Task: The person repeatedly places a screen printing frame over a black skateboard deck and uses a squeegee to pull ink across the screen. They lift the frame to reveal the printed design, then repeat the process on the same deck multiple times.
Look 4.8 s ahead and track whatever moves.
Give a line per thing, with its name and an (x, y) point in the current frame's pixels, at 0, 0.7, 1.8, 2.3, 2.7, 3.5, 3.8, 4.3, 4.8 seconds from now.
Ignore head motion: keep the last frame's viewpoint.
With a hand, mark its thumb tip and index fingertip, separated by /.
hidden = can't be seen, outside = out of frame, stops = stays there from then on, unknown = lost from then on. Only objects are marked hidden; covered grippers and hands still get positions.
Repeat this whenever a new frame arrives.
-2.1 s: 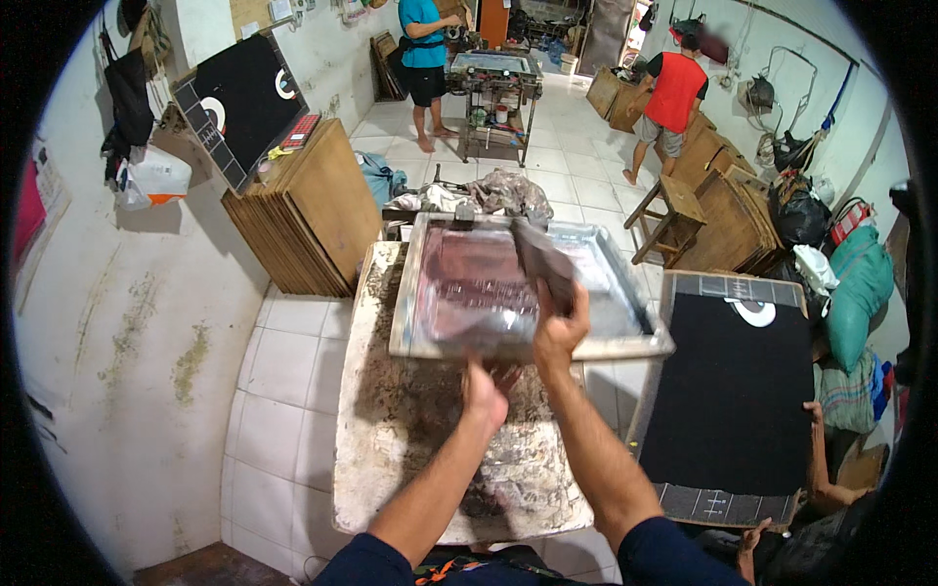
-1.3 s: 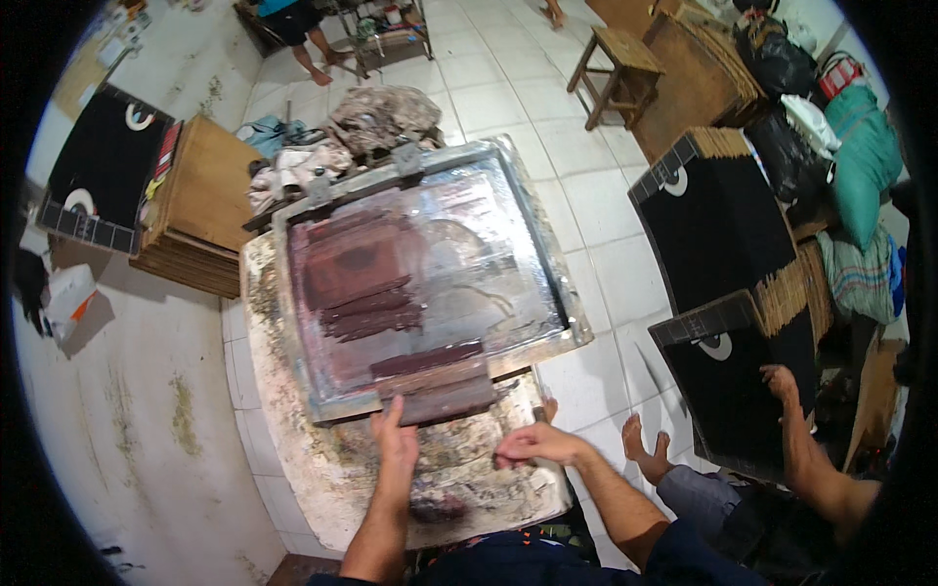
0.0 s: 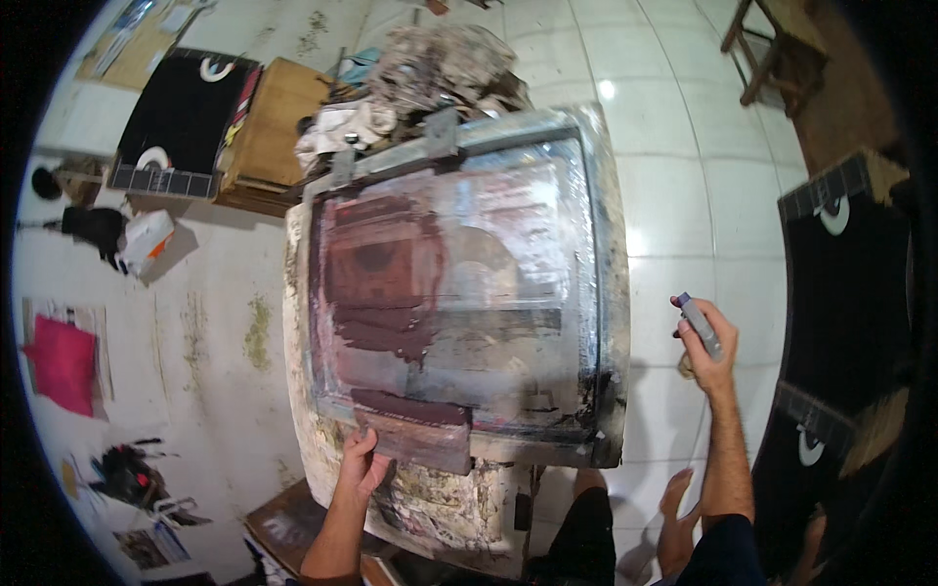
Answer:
ink-stained screen printing frame: (457, 290) (438, 294) (451, 286) (458, 294) (408, 279) (375, 278) (390, 293) (444, 287) (449, 291)
wooden squeegee: (413, 434) (443, 412) (446, 413) (425, 428) (361, 441) (356, 468) (350, 467) (387, 446) (440, 413)
small gray hand tool: (699, 325) (419, 235) (407, 269) (775, 327) (611, 403) hidden hidden hidden hidden
ink bucket with green spatula: hidden hidden hidden hidden (528, 293) (520, 291) (525, 298) (591, 344) (695, 418)
left hand: (369, 430)/(379, 418) (396, 414)/(401, 397) (396, 414)/(399, 400) (377, 427)/(385, 412) (333, 433)/(345, 412) (329, 446)/(336, 421) (326, 454)/(337, 435) (351, 437)/(362, 419) (391, 414)/(393, 397)
right hand: (676, 330)/(675, 304) (377, 249)/(427, 251) (370, 283)/(409, 276) (744, 319)/(756, 280) (580, 411)/(584, 399) (529, 323)/(533, 312) (531, 318)/(538, 310) (547, 321)/(540, 322) (726, 405)/(721, 404)

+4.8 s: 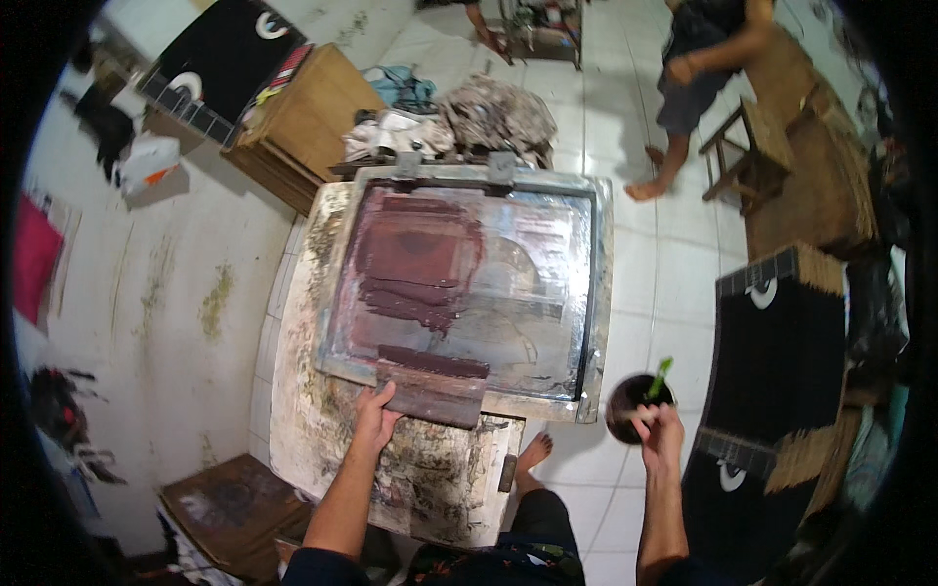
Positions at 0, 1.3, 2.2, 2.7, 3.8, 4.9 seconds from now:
ink-stained screen printing frame: (462, 289) (442, 291) (450, 288) (457, 294) outside outside
wooden squeegee: (431, 390) (473, 367) (435, 365) (408, 170) (315, 47) outside
ink bucket with green spatula: (640, 409) (277, 445) (288, 445) (288, 445) hidden hidden
left hand: (390, 383)/(388, 372) (434, 370)/(428, 362) (371, 377)/(391, 369) (358, 384)/(377, 380) outside outside
right hand: (663, 405)/(658, 405) (281, 422)/(283, 430) (467, 400)/(436, 376) (443, 187)/(438, 140) (324, 40)/(304, 27) outside

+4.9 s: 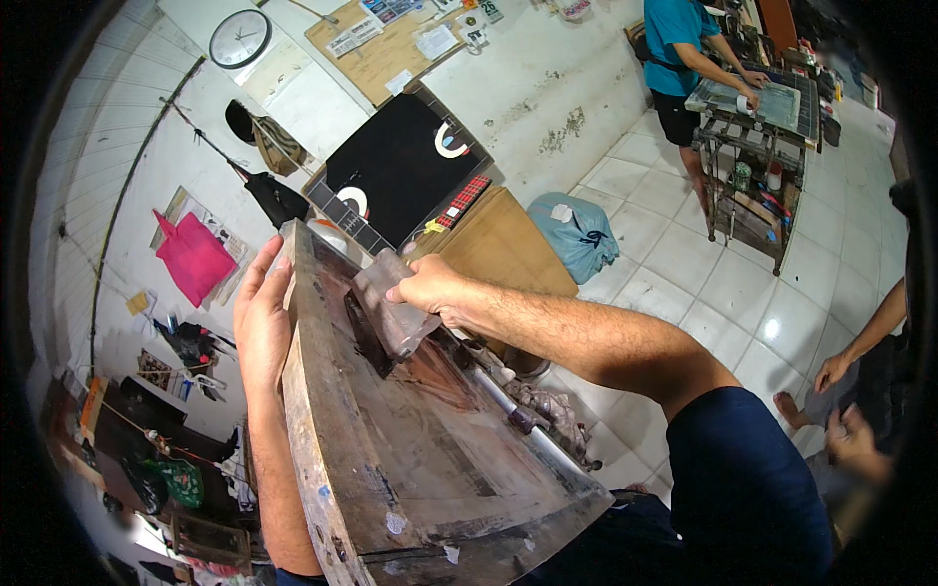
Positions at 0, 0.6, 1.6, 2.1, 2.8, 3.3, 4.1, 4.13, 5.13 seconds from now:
ink-stained screen printing frame: (410, 432) (404, 421) (373, 437) (383, 440) (369, 448) (372, 479) (465, 491) (468, 490) (470, 498)
wooden squeegee: (393, 303) (399, 295) (400, 349) (389, 344) (393, 367) (354, 398) (456, 427) (456, 427) (520, 324)
left hand: (279, 257)/(277, 236) (259, 289)/(259, 269) (241, 359)/(243, 332) (244, 340)/(247, 315) (240, 386)/(243, 363) (250, 423)/(235, 408) (414, 527)/(416, 520) (418, 527)/(421, 521) (283, 447)/(287, 452)
right hand: (388, 295)/(401, 287) (408, 283)/(398, 289) (402, 344)/(408, 321) (390, 331)/(393, 318) (391, 361)/(393, 343) (358, 394)/(355, 369) (424, 454)/(426, 452) (423, 454)/(424, 452) (482, 354)/(485, 355)

